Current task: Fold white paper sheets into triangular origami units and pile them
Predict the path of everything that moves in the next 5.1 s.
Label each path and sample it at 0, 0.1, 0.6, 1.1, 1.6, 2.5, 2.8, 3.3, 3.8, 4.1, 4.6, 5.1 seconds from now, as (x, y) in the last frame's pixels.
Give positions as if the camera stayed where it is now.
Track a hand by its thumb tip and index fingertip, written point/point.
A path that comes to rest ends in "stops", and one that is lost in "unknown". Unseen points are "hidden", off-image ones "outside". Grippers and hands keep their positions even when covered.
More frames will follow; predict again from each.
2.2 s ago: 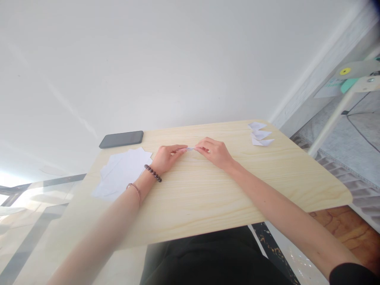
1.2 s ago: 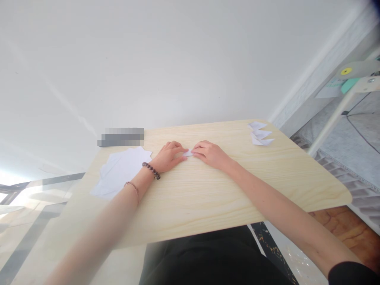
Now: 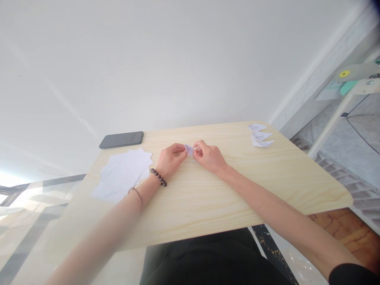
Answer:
left hand: (187, 153)/(187, 150) (188, 154)/(188, 151) (187, 156)/(188, 149) (187, 155)/(184, 157) (187, 156)/(188, 152) (189, 152)/(189, 154) (190, 152)/(189, 152) (188, 151)/(189, 151) (189, 150)/(188, 153) (189, 150)/(188, 153) (191, 157)/(190, 155) (192, 160)/(191, 159)
right hand: (195, 152)/(194, 149) (195, 153)/(195, 151) (194, 155)/(194, 157) (193, 156)/(195, 157) (195, 154)/(196, 157) (197, 154)/(197, 157) (197, 158)/(194, 155) (195, 154)/(194, 157) (194, 154)/(194, 159) (194, 154)/(195, 160) stops

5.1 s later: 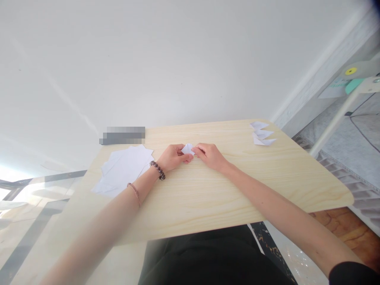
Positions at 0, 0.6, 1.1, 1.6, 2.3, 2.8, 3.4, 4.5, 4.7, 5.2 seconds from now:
left hand: (193, 157)/(192, 157) (189, 148)/(191, 150) (190, 149)/(190, 152) (188, 148)/(189, 150) (190, 152)/(189, 151) (192, 156)/(191, 154) (187, 149)/(188, 158) (189, 150)/(189, 152) (189, 150)/(189, 151) (193, 157)/(192, 158)

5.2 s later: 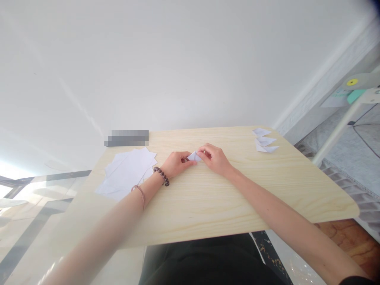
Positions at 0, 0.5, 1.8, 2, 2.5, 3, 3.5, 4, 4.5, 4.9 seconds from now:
left hand: (197, 162)/(195, 162) (194, 155)/(195, 159) (194, 153)/(195, 154) (195, 156)/(195, 157) (193, 154)/(193, 155) (194, 155)/(195, 156) (191, 155)/(192, 156) (188, 152)/(189, 151) (196, 160)/(194, 154) (194, 159)/(194, 155)
right hand: (200, 154)/(199, 156) (199, 156)/(200, 159) (201, 153)/(198, 155) (199, 156)/(197, 157) (199, 154)/(197, 155) (200, 156)/(197, 157) (201, 155)/(197, 156) (203, 151)/(200, 151) (207, 147)/(204, 147) (207, 146)/(205, 147)

